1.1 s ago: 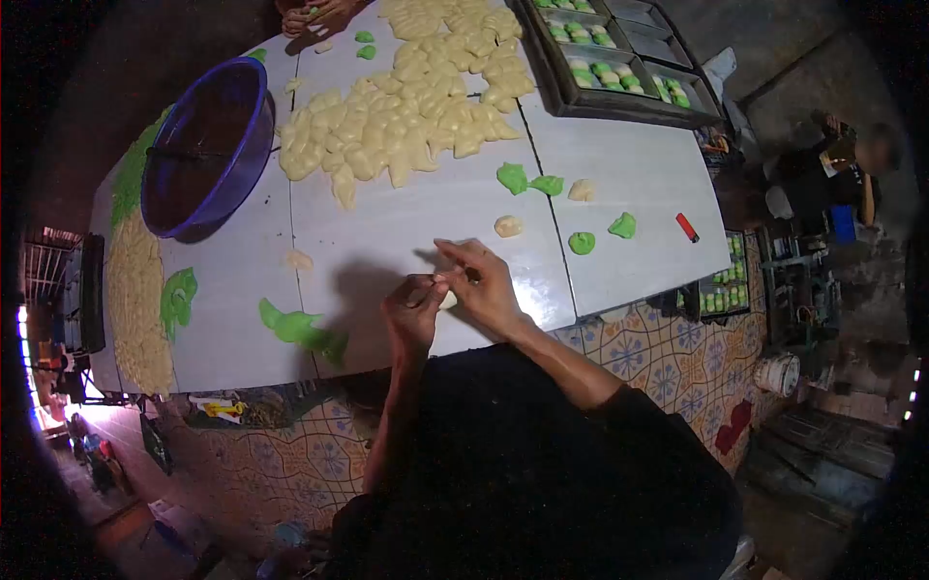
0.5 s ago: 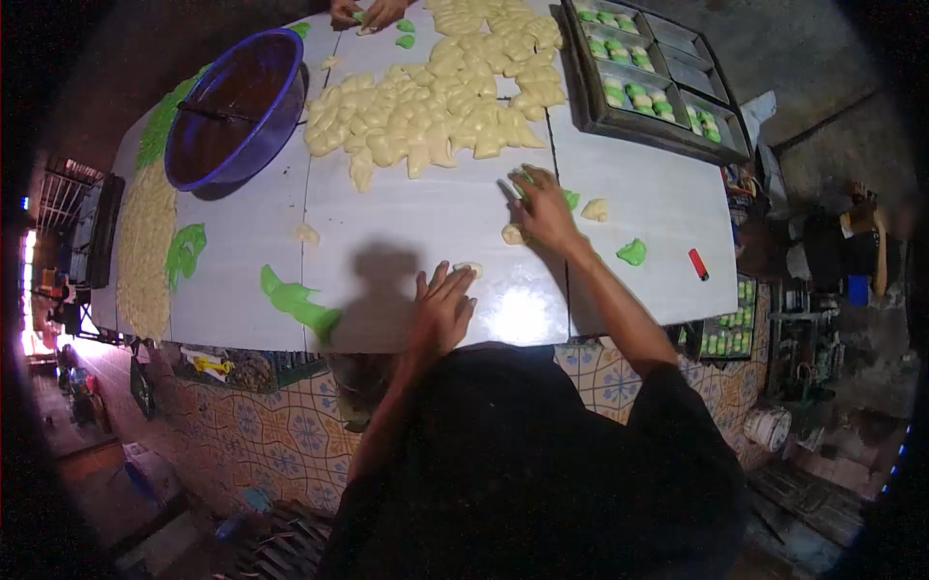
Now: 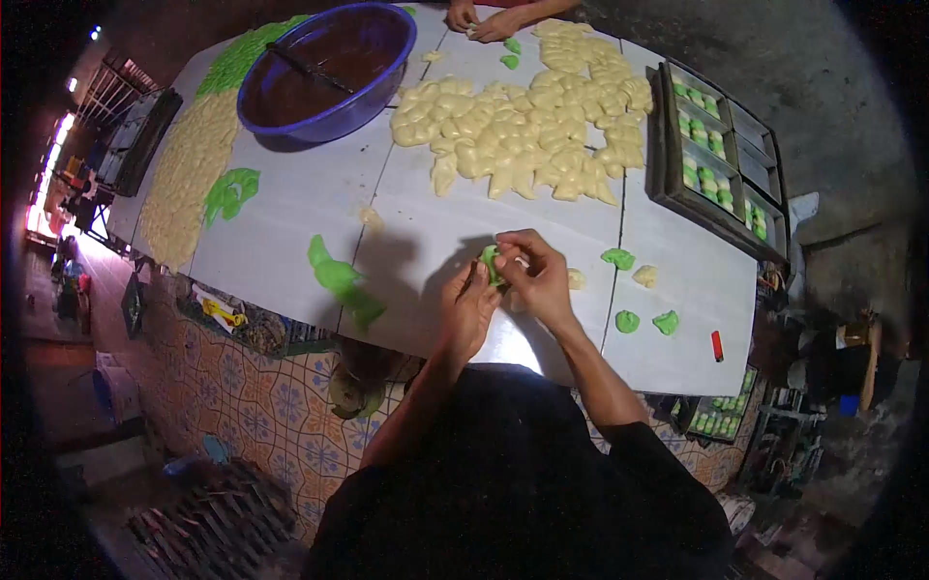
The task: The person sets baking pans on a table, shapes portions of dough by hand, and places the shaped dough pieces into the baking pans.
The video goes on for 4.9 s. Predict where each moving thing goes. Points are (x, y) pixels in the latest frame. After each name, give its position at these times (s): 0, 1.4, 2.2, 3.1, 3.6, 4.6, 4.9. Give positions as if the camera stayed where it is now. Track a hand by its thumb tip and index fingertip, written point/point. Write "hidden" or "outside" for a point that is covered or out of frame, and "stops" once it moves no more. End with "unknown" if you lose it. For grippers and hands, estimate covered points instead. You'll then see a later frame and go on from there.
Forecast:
green dough piece: (491, 265) hidden (462, 223) (484, 301) (511, 315) (520, 289) (522, 283)
cream dough piece: (573, 278) (573, 278) (573, 278) (573, 278) (573, 278) (486, 258) (456, 247)
left hand: (480, 263)/(491, 247) (353, 86)/(342, 72) (461, 232)/(427, 180) (474, 281)/(469, 280) (504, 318)/(488, 264) (481, 260)/(483, 244) (433, 244)/(446, 232)
right hand: (497, 254)/(498, 237) (432, 169)/(448, 148) (487, 218)/(486, 207) (474, 295)/(469, 288) (517, 321)/(507, 284) (481, 258)/(478, 236) (425, 244)/(418, 216)

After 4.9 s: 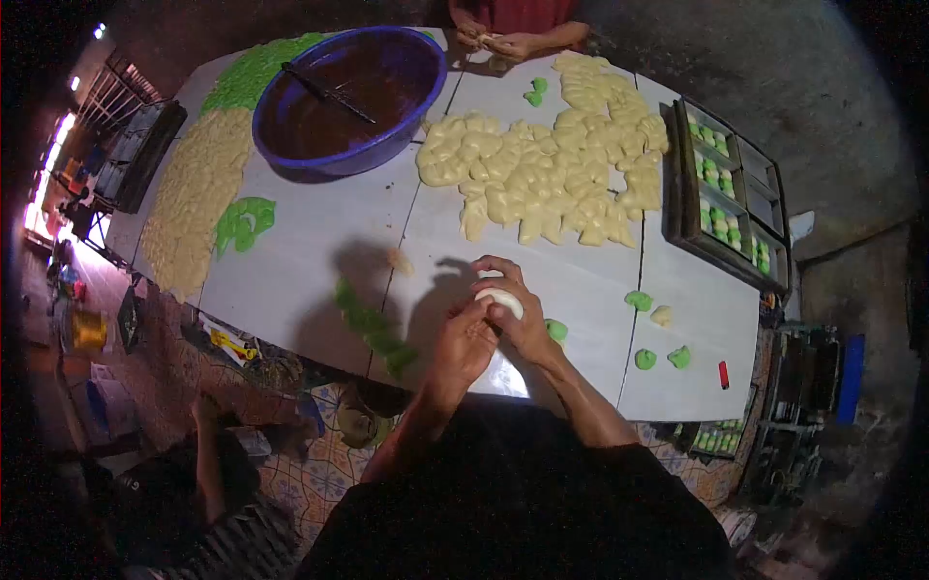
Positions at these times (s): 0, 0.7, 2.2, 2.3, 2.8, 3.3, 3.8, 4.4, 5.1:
cream dough piece: hidden hidden (554, 348) (554, 348) (628, 345) (690, 339) hidden hidden hidden
green dough piece: (555, 331) (555, 331) (555, 331) (555, 331) (626, 329) (686, 325) (743, 296) (790, 267) hidden
cream dough piece: (499, 300) (353, 156) (562, 306) (560, 311) (610, 312) (659, 313) (727, 284) (780, 257) hidden
green dough piece: (679, 357) (679, 357) (679, 357) (679, 357) (679, 357) (679, 357) (679, 357) (679, 357) (557, 331)
left hand: (487, 305)/(497, 291) (360, 102)/(357, 136) (521, 332)/(519, 311) (512, 327)/(510, 313) (504, 332)/(507, 328) (551, 332)/(543, 323) (585, 328)/(570, 316) (560, 334)/(557, 318) (559, 338)/(566, 330)
right hand: (486, 309)/(472, 276) (510, 241)/(509, 226) (570, 320)/(565, 298) (578, 312)/(574, 292) (547, 320)/(552, 306) (696, 310)/(682, 298) (787, 243)/(790, 238) (786, 279)/(791, 270) (588, 346)/(597, 323)

